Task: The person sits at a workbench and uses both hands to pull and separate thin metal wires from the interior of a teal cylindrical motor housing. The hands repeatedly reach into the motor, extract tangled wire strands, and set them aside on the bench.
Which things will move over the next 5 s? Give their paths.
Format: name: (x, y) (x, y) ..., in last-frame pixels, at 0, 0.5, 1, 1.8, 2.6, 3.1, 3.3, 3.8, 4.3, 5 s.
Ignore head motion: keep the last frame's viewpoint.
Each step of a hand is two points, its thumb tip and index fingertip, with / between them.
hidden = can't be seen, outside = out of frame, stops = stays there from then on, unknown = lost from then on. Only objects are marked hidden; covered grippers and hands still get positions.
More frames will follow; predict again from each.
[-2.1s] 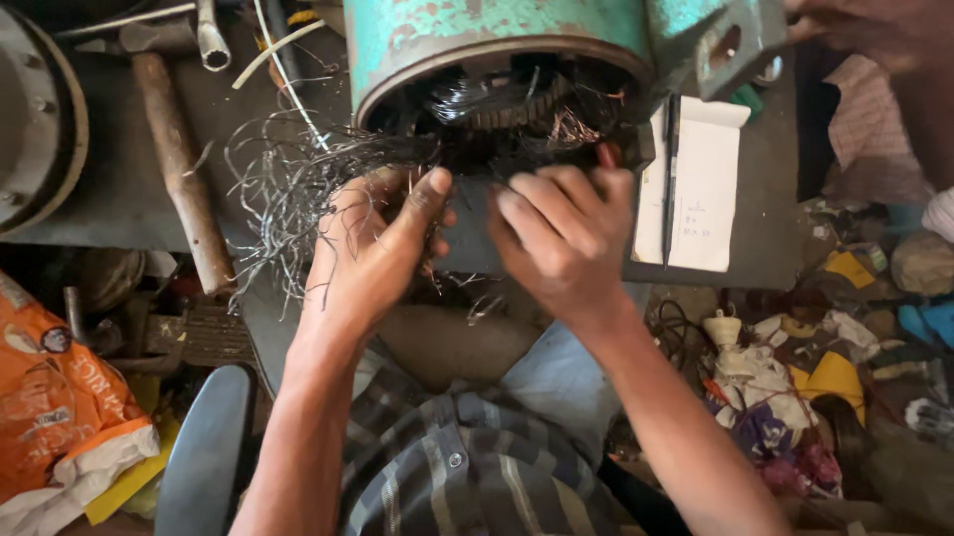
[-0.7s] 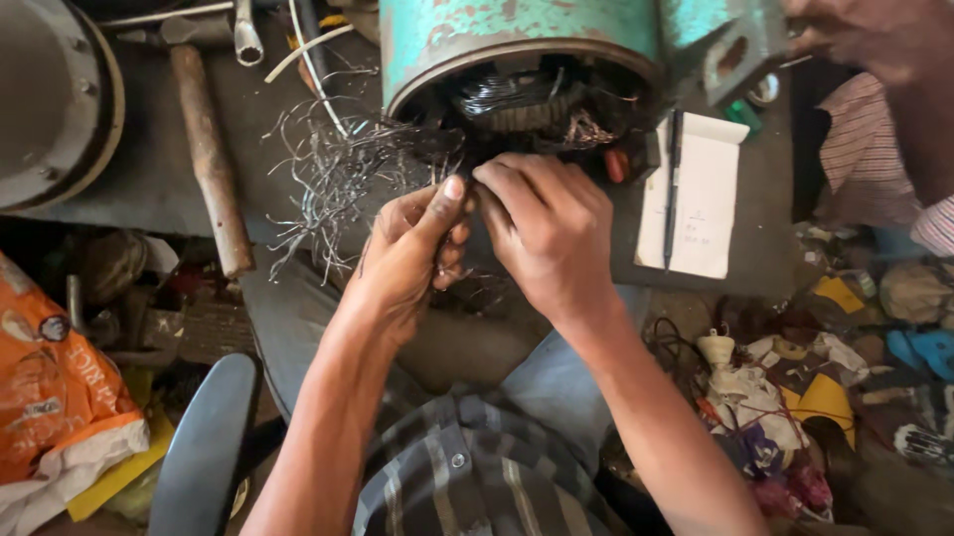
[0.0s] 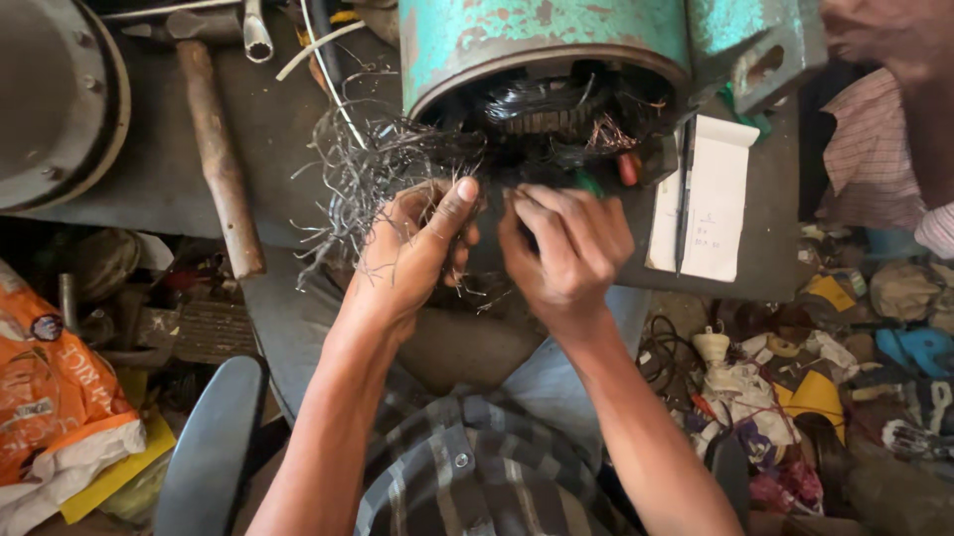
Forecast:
tangled bundle of thin dark wires: (382, 182) (385, 181) (386, 170) (384, 167) (386, 173) (386, 172) (370, 168) (380, 166) (381, 157) (386, 158)
left hand: (471, 184)/(478, 217) (479, 190)/(474, 227) (471, 182)/(467, 213) (466, 181)/(464, 218) (466, 184)/(462, 220) (474, 171)/(458, 224) (462, 163)/(465, 202) (468, 172)/(466, 204) (465, 180)/(460, 194) (468, 185)/(459, 215)
right hand: (510, 199)/(517, 197) (518, 229)/(515, 216) (557, 226)/(557, 227) (500, 226)/(484, 208) (531, 243)/(533, 246) (509, 199)/(516, 177) (494, 179)/(504, 165) (517, 213)/(513, 197) (510, 217)/(510, 197) (504, 234)/(489, 215)

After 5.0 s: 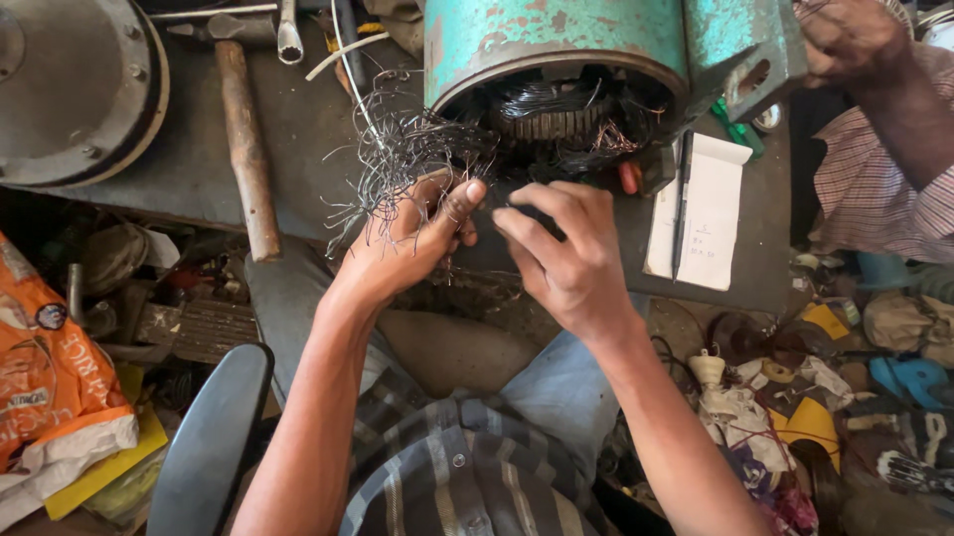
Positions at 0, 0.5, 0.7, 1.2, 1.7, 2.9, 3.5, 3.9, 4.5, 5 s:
left hand: (479, 185)/(468, 215) (474, 178)/(450, 204) (474, 184)/(467, 216) (477, 185)/(474, 218) (480, 185)/(471, 219) (480, 189)/(470, 215) (482, 184)/(474, 219) (485, 189)/(471, 205) (485, 183)/(476, 227) (482, 187)/(471, 226)
right hand: (509, 232)/(497, 212) (551, 246)/(542, 243) (507, 321)/(504, 286) (510, 203)/(509, 192) (504, 211)/(516, 196) (503, 226)/(508, 210) (504, 216)/(511, 202) (508, 227)/(500, 206) (518, 218)/(501, 204) (533, 226)/(532, 224)

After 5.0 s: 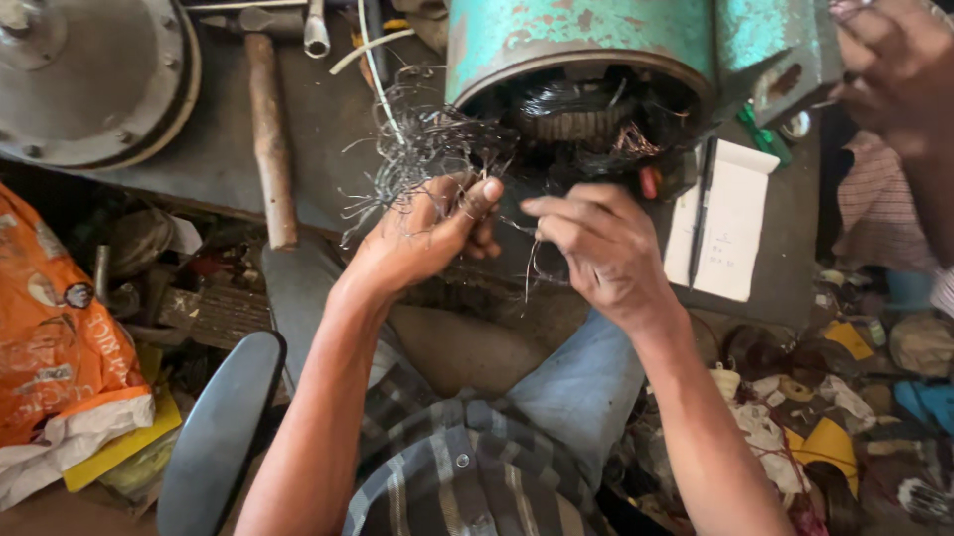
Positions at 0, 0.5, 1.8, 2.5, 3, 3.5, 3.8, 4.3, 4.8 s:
left hand: (499, 183)/(487, 222) (501, 181)/(483, 222) (492, 191)/(471, 209) (492, 187)/(472, 178) (493, 189)/(477, 177) (491, 188)/(477, 180) (489, 187)/(475, 172) (491, 193)/(474, 179) (489, 190)/(477, 185)
right hand: (549, 225)/(547, 222) (548, 230)/(545, 225) (566, 236)/(577, 223) (544, 204)/(549, 194) (519, 256)/(563, 253) (610, 259)/(608, 288) (594, 263)/(592, 254) (531, 203)/(530, 190) (530, 226)/(536, 207)

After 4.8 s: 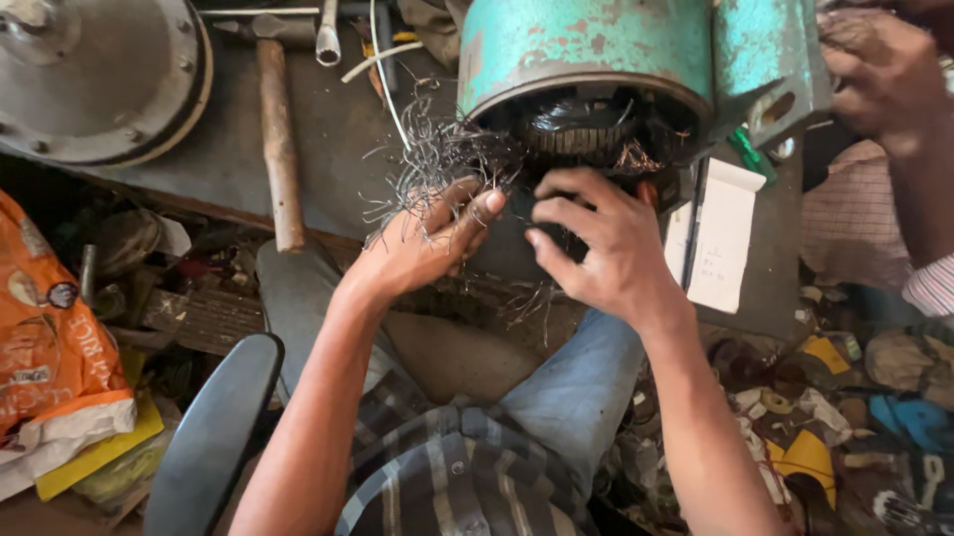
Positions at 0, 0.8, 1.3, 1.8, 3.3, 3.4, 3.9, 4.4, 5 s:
left hand: (499, 201)/(484, 196) (505, 199)/(481, 223) (497, 196)/(486, 227) (496, 201)/(488, 223) (495, 194)/(482, 227) (494, 195)/(479, 229) (492, 198)/(472, 234) (492, 200)/(485, 213) (495, 202)/(486, 213)
right hand: (537, 237)/(544, 219) (570, 310)/(563, 299) (539, 202)/(539, 182) (537, 211)/(538, 202) (556, 270)/(568, 262) (542, 264)/(564, 263) (522, 196)/(527, 187) (524, 208)/(522, 190) (520, 222)/(525, 206)

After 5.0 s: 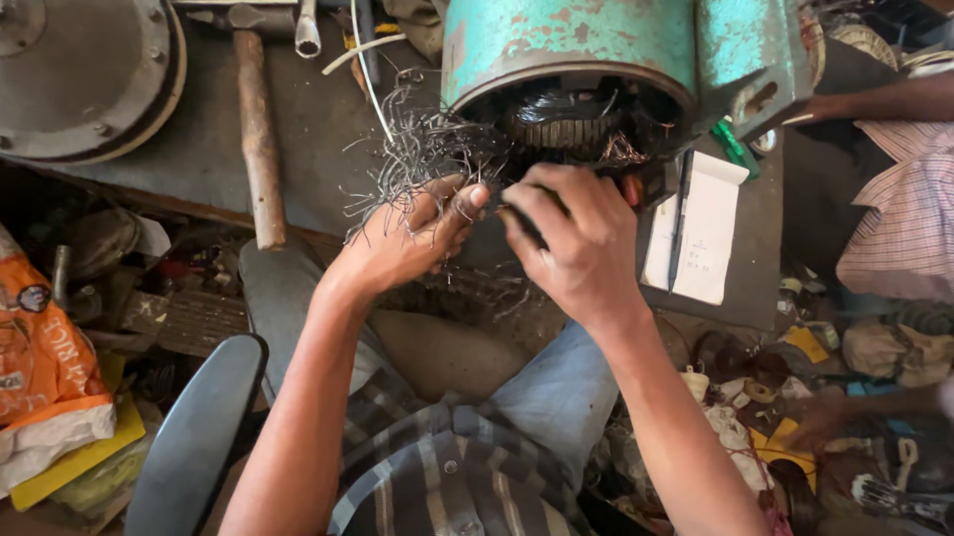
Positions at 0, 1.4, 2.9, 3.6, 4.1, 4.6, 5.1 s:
left hand: (485, 195)/(475, 207) (485, 190)/(478, 215) (487, 190)/(464, 216) (486, 194)/(457, 225) (486, 189)/(468, 220) (487, 193)/(460, 226) (488, 195)/(458, 230)
right hand: (509, 215)/(515, 199) (520, 223)/(522, 192) (515, 213)/(517, 201) (530, 213)/(526, 199) (510, 188)/(510, 177) (539, 202)/(526, 191) (535, 209)/(539, 201)

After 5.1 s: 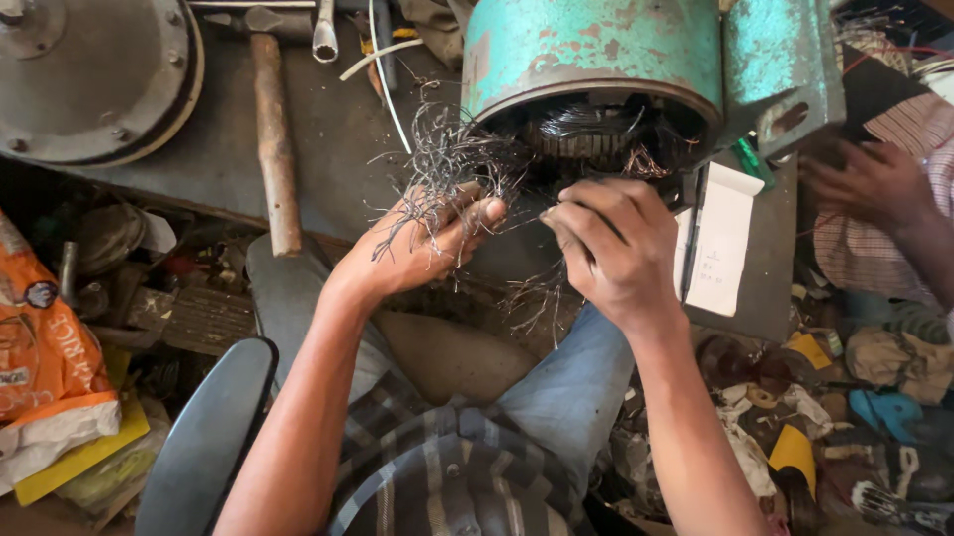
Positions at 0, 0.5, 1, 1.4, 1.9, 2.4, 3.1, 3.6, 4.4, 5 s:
left hand: (505, 202)/(472, 235) (506, 205)/(478, 234) (506, 205)/(483, 235) (500, 206)/(478, 235) (500, 205)/(475, 240) (497, 210)/(478, 236) (499, 205)/(481, 224) (500, 206)/(476, 237) (494, 212)/(486, 209) (495, 207)/(477, 234)
right hand: (550, 217)/(556, 210) (539, 226)/(544, 216) (527, 216)/(530, 202) (532, 227)/(533, 207) (523, 236)/(510, 221) (529, 231)/(530, 227) (536, 262)/(541, 243) (508, 230)/(530, 213) (549, 232)/(549, 224) (574, 258)/(570, 249)

